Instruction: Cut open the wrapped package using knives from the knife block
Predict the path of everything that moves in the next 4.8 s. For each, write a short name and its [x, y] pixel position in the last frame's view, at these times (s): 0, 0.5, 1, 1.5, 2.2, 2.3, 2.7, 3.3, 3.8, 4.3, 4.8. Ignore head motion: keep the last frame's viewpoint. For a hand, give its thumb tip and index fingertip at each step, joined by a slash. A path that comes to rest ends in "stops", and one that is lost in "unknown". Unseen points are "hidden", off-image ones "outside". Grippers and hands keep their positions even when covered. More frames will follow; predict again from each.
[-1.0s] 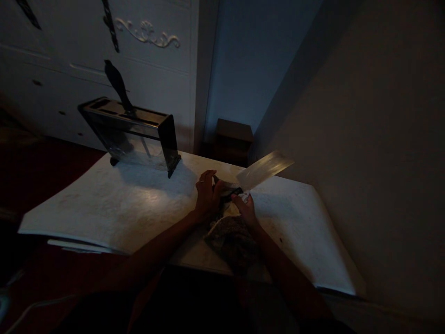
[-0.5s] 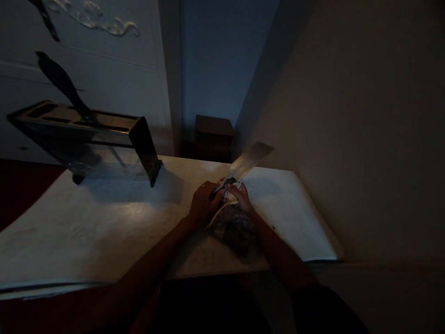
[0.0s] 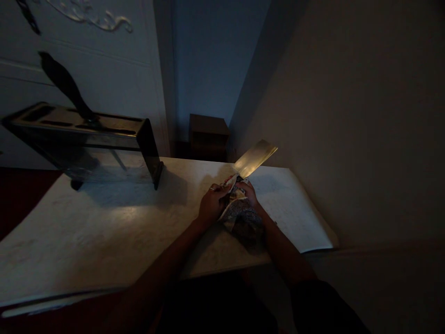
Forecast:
black-handled steel cleaver: [245, 167] [243, 166] [242, 166] [243, 166] [244, 168] [244, 169] [246, 169] [236, 168] [237, 168] [234, 166] [222, 165]
patterned grey and cream cloth: [241, 213] [241, 213] [242, 216] [240, 216] [239, 215] [239, 215] [239, 216] [237, 218] [236, 218] [235, 216] [241, 193]
left hand: [227, 196]/[233, 185] [227, 196]/[223, 183] [229, 200]/[227, 184] [228, 198]/[226, 186] [224, 190]/[219, 187] [226, 192]/[222, 191] [223, 195]/[222, 184] [224, 198]/[217, 185] [220, 195]/[215, 179] [217, 190]/[212, 175] [206, 186]/[205, 180]
right hand: [236, 184]/[235, 179] [237, 185]/[233, 180] [236, 186]/[231, 181] [237, 184]/[236, 186] [234, 183]/[234, 181] [233, 183]/[232, 181] [232, 183]/[231, 181] [228, 189]/[228, 185] [225, 188]/[229, 189] [230, 182]/[231, 184] [261, 172]/[258, 170]

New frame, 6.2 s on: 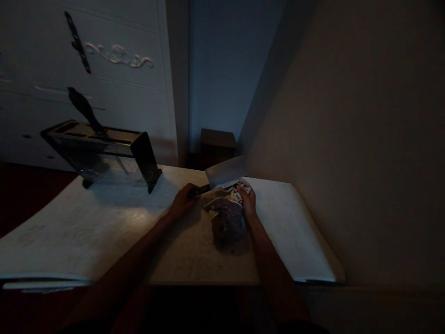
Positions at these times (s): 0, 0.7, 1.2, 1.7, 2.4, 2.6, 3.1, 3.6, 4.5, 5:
black-handled steel cleaver: [218, 176] [226, 181] [222, 182] [207, 182] [101, 117] [23, 50] [40, 64] [54, 85] [61, 86] [58, 88]
patterned grey and cream cloth: [227, 215] [222, 223] [223, 224] [221, 223] [220, 222] [220, 219] [219, 220] [218, 219] [218, 219] hidden
left hand: [199, 196]/[198, 191] [209, 205]/[209, 196] [205, 197]/[202, 190] [188, 188]/[183, 184] [29, 32]/[15, 58] unknown
right hand: [238, 187]/[238, 183] [226, 190]/[228, 190] [228, 188]/[229, 189] [228, 188]/[227, 188] [226, 190]/[223, 192] stops

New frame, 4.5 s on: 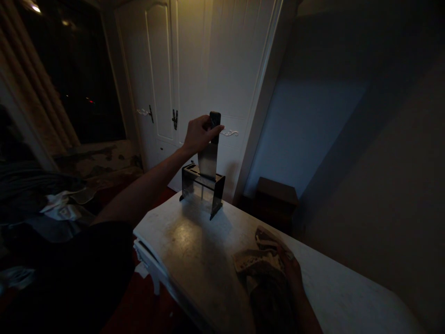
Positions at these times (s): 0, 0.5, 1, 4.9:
black-handled steel cleaver: [209, 155] [208, 156] [209, 156] [213, 178]
left hand: [223, 128]/[210, 131] [224, 128]/[210, 131] [222, 128]/[211, 132] [204, 137]/[202, 136]

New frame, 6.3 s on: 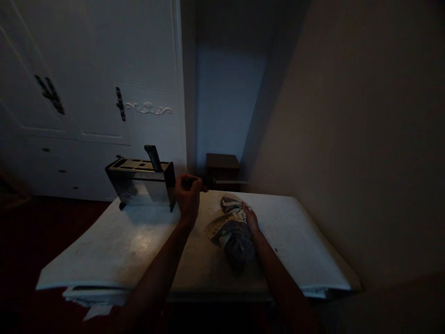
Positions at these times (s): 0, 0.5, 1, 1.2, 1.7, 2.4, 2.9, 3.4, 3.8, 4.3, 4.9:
black-handled honing steel rod: [213, 181] [231, 207] [236, 205] [241, 202] [241, 207] [240, 208] [230, 206] [224, 203] [220, 200] [218, 199] [215, 195]
patterned grey and cream cloth: [234, 232] [236, 229] [234, 229] [233, 230] [228, 235] [228, 237] [229, 231] [233, 225] [237, 222] stops
left hand: [200, 180]/[192, 179] [217, 208]/[212, 207] [227, 211]/[226, 211] [227, 212]/[226, 210] [224, 212]/[223, 211] [222, 210]/[219, 214] [215, 209]/[216, 206] [208, 202]/[209, 197] [203, 200]/[205, 195] [202, 198]/[203, 194] [199, 197]/[199, 193]
right hand: [242, 203]/[237, 204] [257, 202]/[244, 203] [248, 211]/[248, 205] [240, 209]/[242, 203] [233, 212]/[234, 207] [234, 208]/[234, 208] [237, 205]/[238, 205] [244, 203]/[245, 204] [249, 203]/[250, 203] stops

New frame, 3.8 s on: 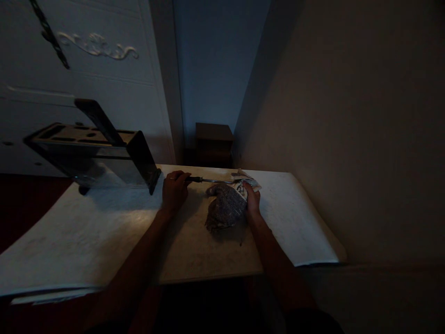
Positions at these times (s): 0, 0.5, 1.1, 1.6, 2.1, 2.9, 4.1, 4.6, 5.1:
black-handled honing steel rod: [210, 180] [207, 179] [203, 174] [204, 175] [205, 175] [213, 171] [228, 182] [226, 184] [228, 181]
patterned grey and cream cloth: [229, 203] [230, 201] [229, 200] [227, 203] [226, 205] [221, 209] [222, 224] stops
left hand: [188, 180]/[191, 174] [187, 178]/[188, 174] [183, 177]/[184, 172] [184, 177]/[184, 173] [185, 178]/[185, 173] [196, 181]/[197, 180] [216, 192]/[214, 190] [218, 196]/[214, 191] [216, 191]/[218, 195]
right hand: [244, 183]/[244, 182] [247, 182]/[247, 181] [247, 182]/[247, 179] [244, 183]/[244, 179] [243, 185]/[244, 178] [234, 186]/[235, 183] [226, 190]/[228, 198] stops

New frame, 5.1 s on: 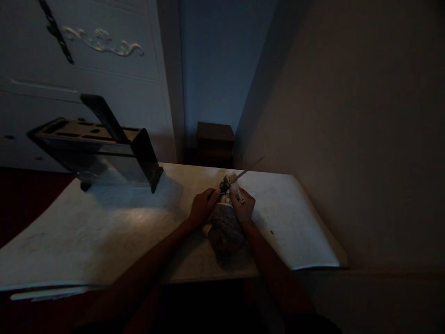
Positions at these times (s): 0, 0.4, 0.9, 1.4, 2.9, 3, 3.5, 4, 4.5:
black-handled honing steel rod: [231, 182] [230, 181] [229, 183] [228, 182] [229, 183] [229, 183] [225, 179] [215, 173] [223, 176]
left hand: [219, 191]/[220, 196] [216, 187]/[218, 200] [218, 189]/[218, 202] [213, 183]/[214, 203] [223, 197]/[224, 196] [223, 197]/[224, 195] [218, 194]/[220, 196] [215, 192]/[216, 189] [220, 195]/[221, 192]
right hand: [231, 191]/[230, 196] [231, 191]/[229, 190] [231, 191]/[228, 191] [230, 191]/[228, 190] [229, 192]/[227, 191] [229, 192]/[227, 191] [229, 189]/[226, 188] [237, 185]/[227, 184] [222, 201]/[221, 189]

